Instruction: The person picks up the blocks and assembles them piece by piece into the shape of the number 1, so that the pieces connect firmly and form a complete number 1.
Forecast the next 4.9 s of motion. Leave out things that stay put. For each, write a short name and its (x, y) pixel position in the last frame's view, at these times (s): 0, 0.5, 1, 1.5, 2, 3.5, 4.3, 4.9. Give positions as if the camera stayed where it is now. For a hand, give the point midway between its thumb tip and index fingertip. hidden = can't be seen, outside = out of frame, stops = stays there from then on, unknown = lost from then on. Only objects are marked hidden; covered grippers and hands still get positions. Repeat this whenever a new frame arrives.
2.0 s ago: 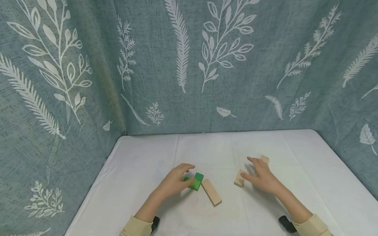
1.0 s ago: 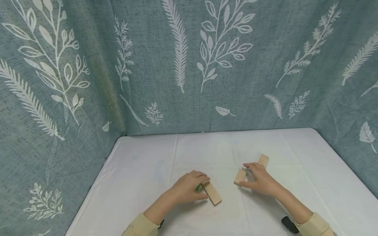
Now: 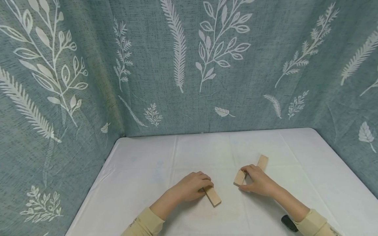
long wooden block: (212, 194) (214, 193) (214, 194) (216, 198) (218, 203) (221, 211) stops
left hand: (201, 187) (202, 188) (202, 190) (203, 196) (205, 201) (207, 210) (203, 208) (203, 209)

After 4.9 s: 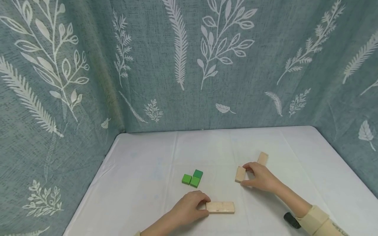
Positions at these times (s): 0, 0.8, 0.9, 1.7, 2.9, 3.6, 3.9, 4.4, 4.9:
short wooden block: (240, 174) (236, 176) (235, 176) (226, 183) (221, 189) (219, 191) stops
right hand: (233, 173) (228, 174) (227, 174) (219, 180) (214, 186) (212, 188) stops

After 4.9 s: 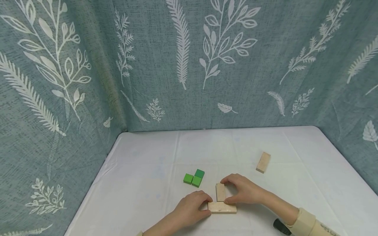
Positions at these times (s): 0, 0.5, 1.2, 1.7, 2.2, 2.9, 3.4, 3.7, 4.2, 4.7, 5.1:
right hand: (213, 189) (214, 189) (215, 188) (219, 183) (228, 173) (247, 159) (252, 159) (254, 160) stops

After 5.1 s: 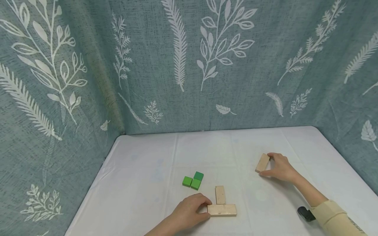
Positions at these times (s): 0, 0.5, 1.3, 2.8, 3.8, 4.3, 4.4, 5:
short wooden block: (262, 163) (262, 163) (256, 163) (233, 164) (223, 170) (221, 172) stops
right hand: (254, 162) (253, 162) (248, 161) (226, 162) (216, 168) (213, 170) stops

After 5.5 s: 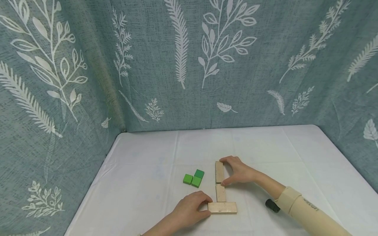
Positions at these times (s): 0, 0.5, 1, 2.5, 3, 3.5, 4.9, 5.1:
right hand: (212, 170) (212, 170) (211, 168) (193, 171) (192, 172) (191, 172) (192, 170) (194, 168)

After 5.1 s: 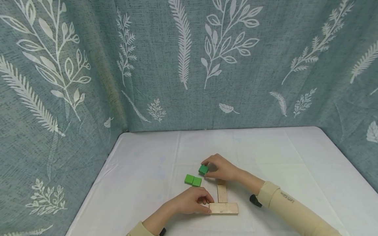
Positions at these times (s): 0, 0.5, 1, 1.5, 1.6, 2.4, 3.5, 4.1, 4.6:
dark green cube: (203, 170) (208, 165) (215, 159) (218, 158) stops
right hand: (195, 168) (201, 163) (207, 157) (210, 156) stops

